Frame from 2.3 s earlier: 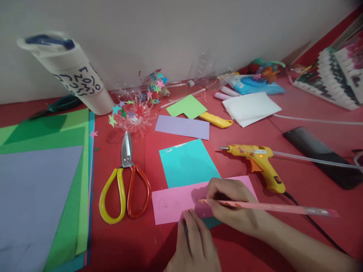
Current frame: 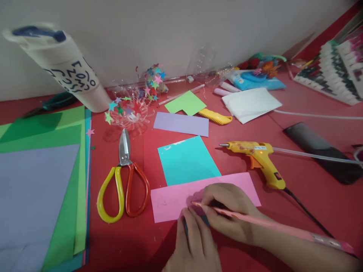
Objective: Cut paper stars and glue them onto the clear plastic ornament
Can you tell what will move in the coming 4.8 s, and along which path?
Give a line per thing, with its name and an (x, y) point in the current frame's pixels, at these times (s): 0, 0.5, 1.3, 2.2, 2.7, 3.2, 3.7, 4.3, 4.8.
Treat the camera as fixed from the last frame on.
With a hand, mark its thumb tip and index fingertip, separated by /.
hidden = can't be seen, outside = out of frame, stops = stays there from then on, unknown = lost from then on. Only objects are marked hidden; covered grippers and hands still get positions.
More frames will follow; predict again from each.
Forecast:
pink pencil: (269, 225) (263, 216) (264, 183) (259, 185) (271, 190) (248, 188) (253, 188) (252, 188) (256, 187)
pink paper strip: (201, 196) (201, 196) (201, 196) (205, 204) (205, 208) (202, 206) stops
left hand: (205, 235)/(200, 213) (205, 235)/(199, 214) (203, 235)/(196, 215) (204, 238)/(205, 216) (201, 230)/(198, 208) (205, 226)/(200, 209) stops
right hand: (207, 202)/(209, 215) (205, 199)/(206, 208) (211, 183)/(217, 190) (207, 184)/(214, 192) (209, 188)/(211, 191) (202, 189)/(202, 196) (201, 188)/(202, 196) (203, 189)/(203, 196) (204, 190)/(204, 197)

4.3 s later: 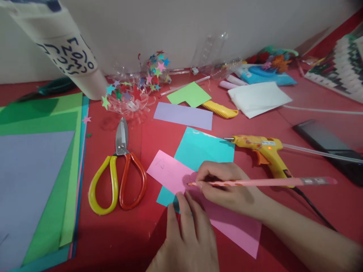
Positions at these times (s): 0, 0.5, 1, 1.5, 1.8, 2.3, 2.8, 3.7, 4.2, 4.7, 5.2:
pink pencil: (261, 183) (265, 181) (271, 185) (272, 186) (271, 185) (270, 184) (270, 183) (271, 185) (269, 188) hidden hidden
pink paper strip: (202, 201) (202, 201) (202, 201) (202, 201) (202, 201) (202, 201) (202, 201) (202, 201) (202, 197) (202, 189) (202, 197)
right hand: (204, 183)/(204, 190) (205, 184)/(206, 191) (207, 181)/(208, 190) (208, 183)/(207, 191) (206, 185)/(207, 193) (207, 184)/(207, 193) (208, 185)/(209, 192) (207, 185)/(209, 192) (200, 176)/(199, 181) (204, 169)/(203, 175) (207, 173)/(211, 182)

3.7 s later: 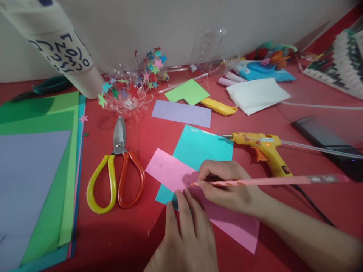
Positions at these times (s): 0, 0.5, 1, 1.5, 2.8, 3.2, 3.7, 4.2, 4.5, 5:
pink pencil: (268, 181) (265, 183) (279, 183) (283, 179) hidden (214, 150) (214, 166) stops
pink paper strip: (201, 199) (201, 195) (201, 186) (201, 194) (207, 192) (154, 200) (134, 198) (128, 203) (123, 241) outside
teal paper sheet: (196, 159) (195, 158) (191, 157) (194, 158) (209, 188) stops
scissors with yellow and red handles: (118, 159) (118, 159) (118, 159) (118, 159) (118, 159) (118, 159) (118, 159) (115, 163) (110, 168) (110, 173)
left hand: (205, 224)/(198, 203) (207, 223)/(200, 204) (204, 225)/(204, 202) (202, 220)/(199, 198) (158, 170)/(154, 173) (107, 197)/(98, 198) (83, 189)/(76, 193) (80, 190)/(81, 190) (59, 220)/(57, 221) outside
right hand: (206, 182)/(208, 190) (198, 174)/(197, 179) (203, 167)/(202, 172) (206, 170)/(209, 179) (260, 147)/(257, 167) (221, 154)/(211, 157) (168, 166)/(166, 172) (117, 169)/(125, 159) (113, 183)/(122, 171) (145, 185)/(141, 170)

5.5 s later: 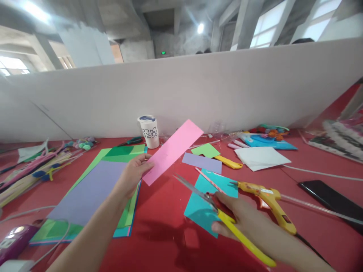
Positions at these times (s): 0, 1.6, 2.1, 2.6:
pink paper strip: (172, 151) (178, 180) (172, 169) (176, 177)
left hand: (160, 164)/(156, 164) (176, 176)/(173, 177) (168, 165)/(164, 161) (175, 171)/(169, 167)

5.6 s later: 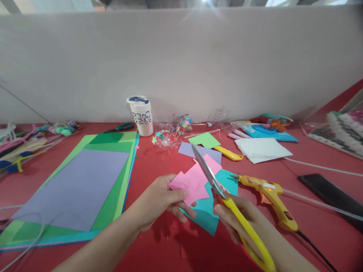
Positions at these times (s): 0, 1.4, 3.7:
pink paper strip: (192, 185) (200, 185) (199, 165)
scissors with yellow and red handles: (225, 199) (226, 191) (199, 182)
white tumbler with blue lettering: (141, 116) (141, 116) (136, 126)
left hand: (193, 194)/(190, 195) (200, 198)/(192, 208) (144, 121)/(126, 110)
right hand: (207, 204)/(218, 213) (206, 196)/(214, 206) (212, 162)/(200, 156)

